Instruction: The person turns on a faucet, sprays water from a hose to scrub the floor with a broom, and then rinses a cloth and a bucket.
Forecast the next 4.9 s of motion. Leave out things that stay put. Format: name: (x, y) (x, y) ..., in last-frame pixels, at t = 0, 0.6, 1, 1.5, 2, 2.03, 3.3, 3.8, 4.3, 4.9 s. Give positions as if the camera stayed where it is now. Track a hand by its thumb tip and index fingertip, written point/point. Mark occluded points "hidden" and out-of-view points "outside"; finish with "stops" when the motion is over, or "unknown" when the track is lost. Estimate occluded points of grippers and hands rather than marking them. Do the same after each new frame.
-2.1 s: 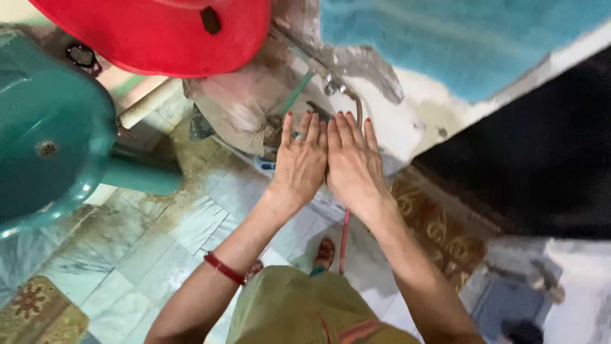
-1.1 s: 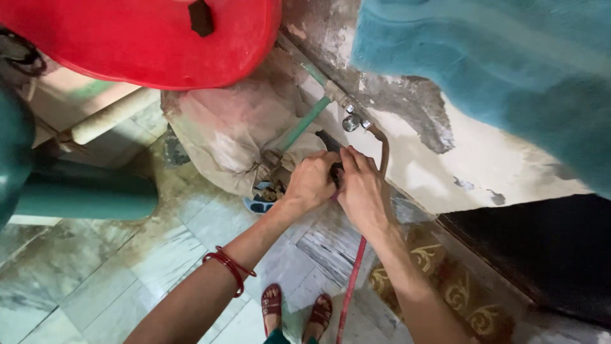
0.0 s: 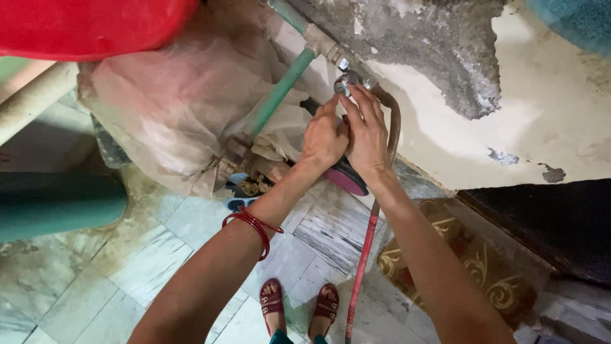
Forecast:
left hand: (341, 124)/(334, 93) (325, 92)/(317, 76) (351, 97)/(308, 74) (338, 80)/(313, 93) (348, 102)/(306, 73) (348, 100)/(312, 79) (358, 85)/(317, 63) (305, 72)/(317, 93) (301, 70)/(323, 91) (293, 78)/(317, 91)
right hand: (347, 119)/(342, 94) (330, 97)/(326, 85) (315, 92)/(318, 80) (324, 102)/(321, 98) (323, 93)/(319, 79) (325, 96)/(320, 85) (328, 91)/(327, 84) (318, 118)/(330, 102) (316, 80)/(325, 84) (313, 88)/(317, 83)

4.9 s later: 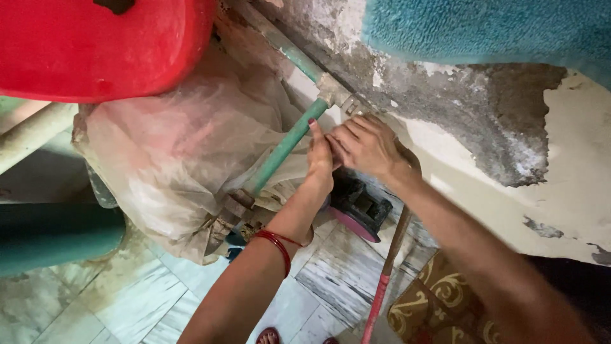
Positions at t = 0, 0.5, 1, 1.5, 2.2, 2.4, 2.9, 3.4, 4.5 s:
left hand: (309, 121)/(334, 134) (312, 133)/(343, 146) (316, 110)/(332, 121) (307, 126)/(321, 134) (306, 131)/(319, 144) (308, 122)/(324, 130) (322, 134)/(326, 136) (346, 152)/(338, 135) (315, 129)/(327, 138)
right hand: (331, 138)/(337, 133) (341, 148)/(337, 143) (339, 125)/(343, 123) (336, 141)/(334, 142) (336, 154)/(339, 149) (328, 127)/(334, 123) (333, 136)/(335, 131) (349, 152)/(342, 129) (334, 138)/(339, 136)

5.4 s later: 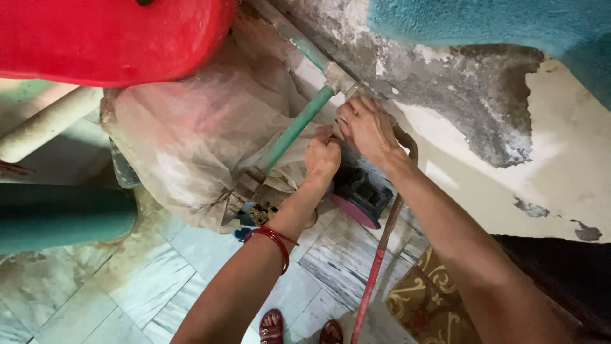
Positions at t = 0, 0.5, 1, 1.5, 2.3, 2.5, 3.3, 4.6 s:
chrome faucet knob: hidden hidden hidden (366, 111) (367, 130) (367, 130) (367, 130) hidden
left hand: (332, 139)/(331, 127) (338, 142)/(332, 129) (339, 145)/(335, 134) (343, 145)/(331, 134) (360, 234)/(361, 175) (376, 280)/(380, 206) unknown
right hand: (342, 120)/(343, 112) (348, 140)/(345, 123) (336, 122)/(343, 114) (341, 132)/(343, 115) (387, 251)/(376, 177) (401, 294)/(401, 210) unknown

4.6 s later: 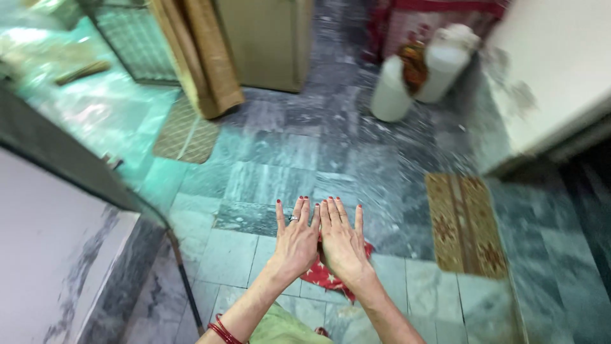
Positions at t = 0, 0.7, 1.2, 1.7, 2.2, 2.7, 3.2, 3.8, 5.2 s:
left hand: (314, 236)/(315, 204) (187, 133)/(178, 105) (148, 81)/(138, 60) (137, 38)/(120, 21) (78, 18)/(64, 4) (49, 12)/outside outside outside outside
right hand: (327, 240)/(325, 202) (199, 133)/(186, 101) (161, 79)/(145, 56) (143, 34)/(124, 15) (86, 13)/outside (55, 4)/outside outside outside outside

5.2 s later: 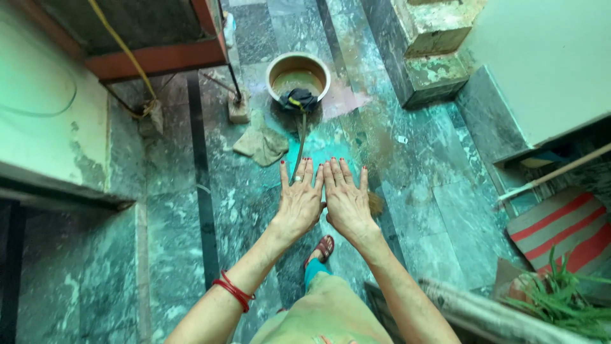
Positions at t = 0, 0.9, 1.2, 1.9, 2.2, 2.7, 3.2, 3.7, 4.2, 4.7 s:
straw hand broom: (372, 204) (372, 204) (372, 204) (353, 198) (352, 201) (355, 183) (372, 139) (385, 135) (391, 151) (367, 193)
left hand: (323, 201)/(320, 164) (341, 135)/(347, 118) (334, 148)/(340, 136) (324, 181)/(327, 177) (322, 186)/(326, 180) (321, 183)/(324, 179) (355, 170)/(347, 159) (364, 161)/(363, 160) (291, 186)/(318, 186) (311, 242)/(314, 237)
right hand: (334, 209)/(329, 163) (348, 132)/(352, 115) (340, 148)/(344, 134) (333, 185)/(333, 179) (336, 190)/(335, 182) (338, 179)/(334, 172) (352, 151)/(355, 155) (373, 153)/(372, 152) (351, 177)/(353, 169) (338, 238)/(342, 234)

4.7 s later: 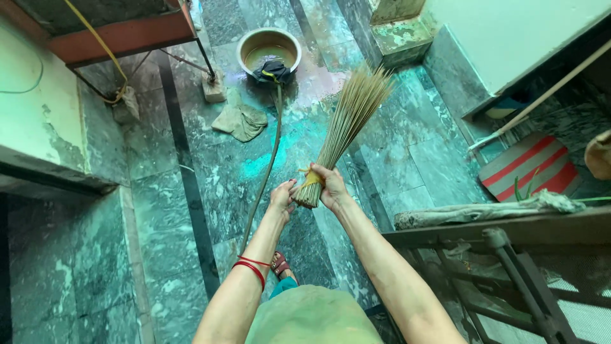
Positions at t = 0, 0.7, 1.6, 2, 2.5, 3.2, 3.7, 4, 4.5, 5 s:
straw hand broom: (341, 137) (333, 214) (358, 271) (347, 276) stops
left hand: (292, 180)/(296, 179) (345, 280)/(336, 260) outside/(363, 328) outside/(361, 329) outside/(360, 331) outside outside outside outside outside
right hand: (314, 165)/(318, 164) (350, 290)/(350, 270) outside/(380, 335) outside/(401, 321) outside/(377, 332) outside outside outside outside outside

